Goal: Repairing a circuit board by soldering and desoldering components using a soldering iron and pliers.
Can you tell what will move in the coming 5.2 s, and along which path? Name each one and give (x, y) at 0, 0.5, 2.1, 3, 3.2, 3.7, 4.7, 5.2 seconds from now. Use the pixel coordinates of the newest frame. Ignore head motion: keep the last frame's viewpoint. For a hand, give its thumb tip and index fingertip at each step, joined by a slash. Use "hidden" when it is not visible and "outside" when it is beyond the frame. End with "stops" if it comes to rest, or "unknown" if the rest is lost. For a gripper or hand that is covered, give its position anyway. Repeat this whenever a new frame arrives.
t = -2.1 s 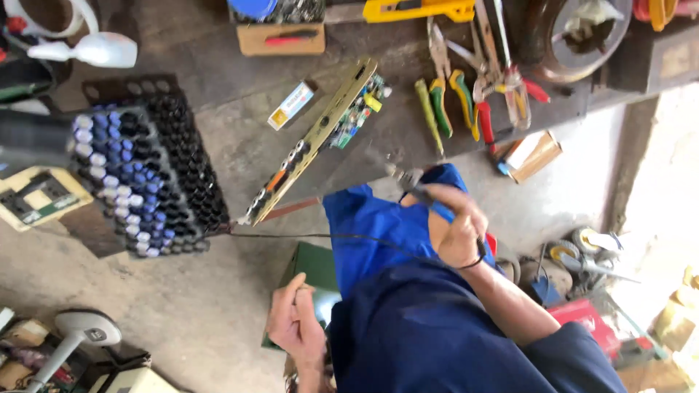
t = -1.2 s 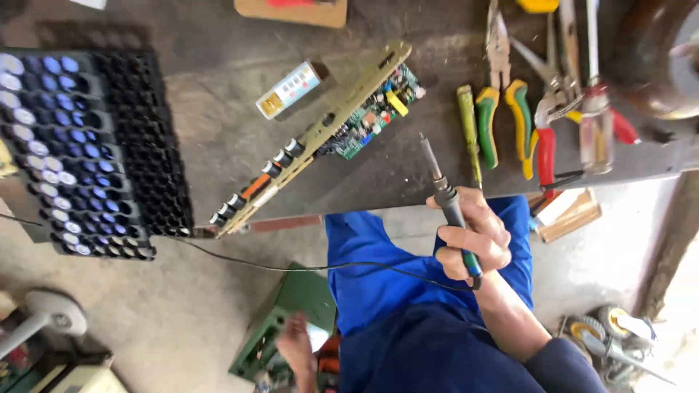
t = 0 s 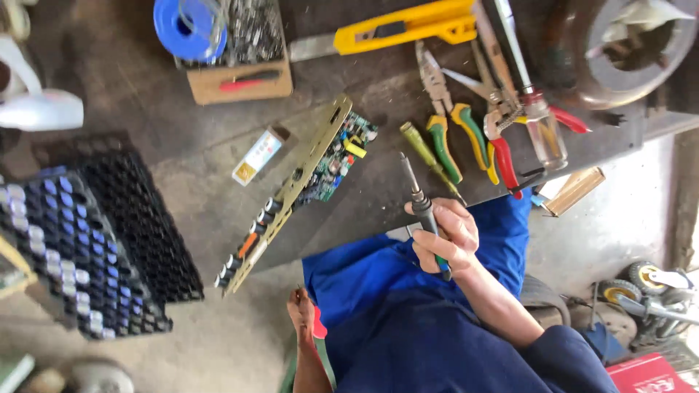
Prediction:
blue-handled soldering iron: (427, 219) (418, 233) outside (407, 269) (408, 273) (397, 267) (391, 263) (388, 264)
left hand: (302, 293)/(303, 302) (288, 280)/(296, 286) unknown
right hand: (425, 232)/(419, 236) (401, 238)/(403, 248) (670, 89)/(693, 99) (396, 273)/(405, 263) (388, 265)/(405, 263) (375, 257)/(393, 259) (371, 254)/(384, 256) (371, 256)/(379, 264)

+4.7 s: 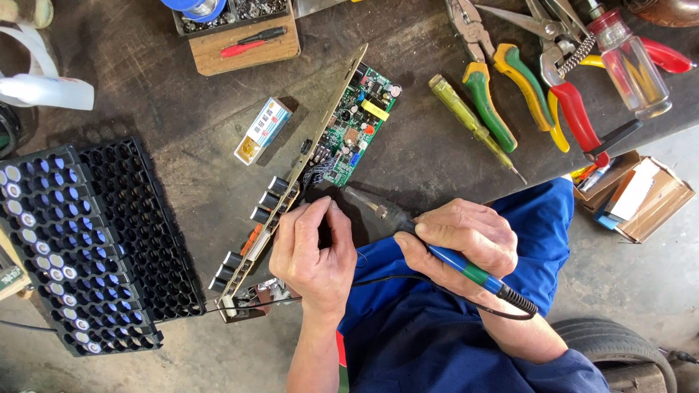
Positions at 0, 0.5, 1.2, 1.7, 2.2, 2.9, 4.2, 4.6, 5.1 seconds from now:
blue-handled soldering iron: (426, 242) (423, 245) (420, 243) (419, 245) (433, 234) (436, 226) (434, 228) (432, 227) (438, 232)
right hand: (399, 232)/(417, 232) (400, 237)/(410, 244) (400, 235)/(408, 245) (397, 236)/(407, 243) (413, 223)/(424, 223) (409, 217)/(425, 215) (408, 214)/(423, 217) (407, 215)/(424, 219) (414, 218)/(426, 221)

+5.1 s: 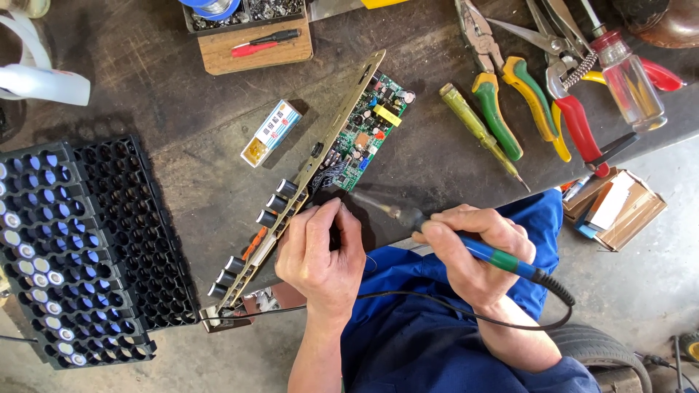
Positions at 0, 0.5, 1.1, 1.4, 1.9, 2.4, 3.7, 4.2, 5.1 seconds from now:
blue-handled soldering iron: (450, 236) (483, 192) (356, 8) outside outside (474, 134) (436, 251) stops
right hand: (425, 222)/(437, 225) (450, 189)/(477, 167) (314, 2)/outside outside outside (439, 110)/(446, 91) (416, 241)/(430, 235) stops

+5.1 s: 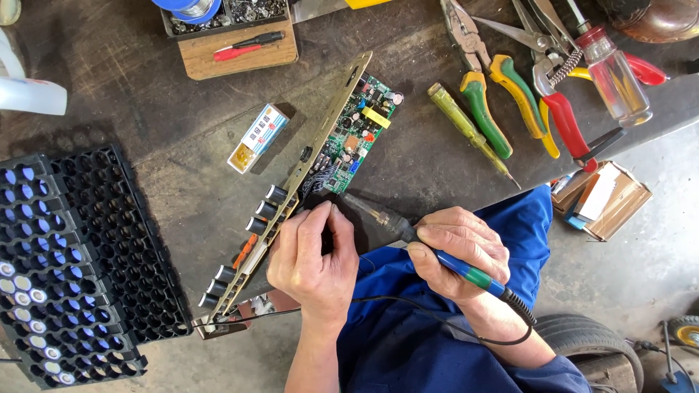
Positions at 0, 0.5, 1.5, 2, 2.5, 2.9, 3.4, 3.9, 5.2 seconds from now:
blue-handled soldering iron: (429, 249) (428, 248) (428, 247) (438, 249) (445, 250) (446, 245) stops
right hand: (410, 238)/(421, 233) (408, 239)/(421, 233) (408, 237)/(422, 232) (415, 239)/(428, 234) (429, 242)/(439, 236) (446, 247)/(451, 233) stops

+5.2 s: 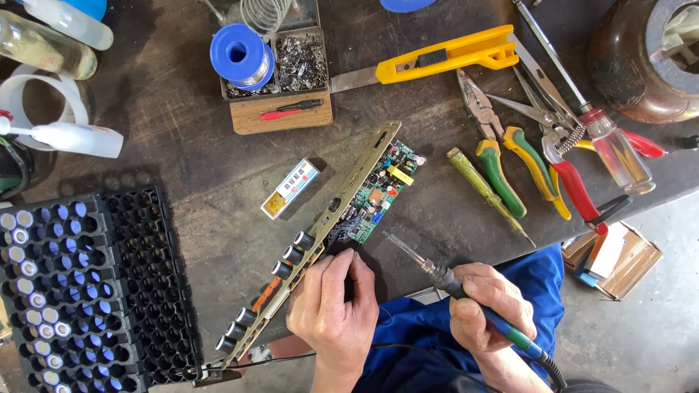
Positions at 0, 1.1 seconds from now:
blue-handled soldering iron: (467, 298) outside
left hand: (350, 250)/(350, 254) outside
right hand: (468, 301)/(472, 285) (475, 390)/(475, 369)

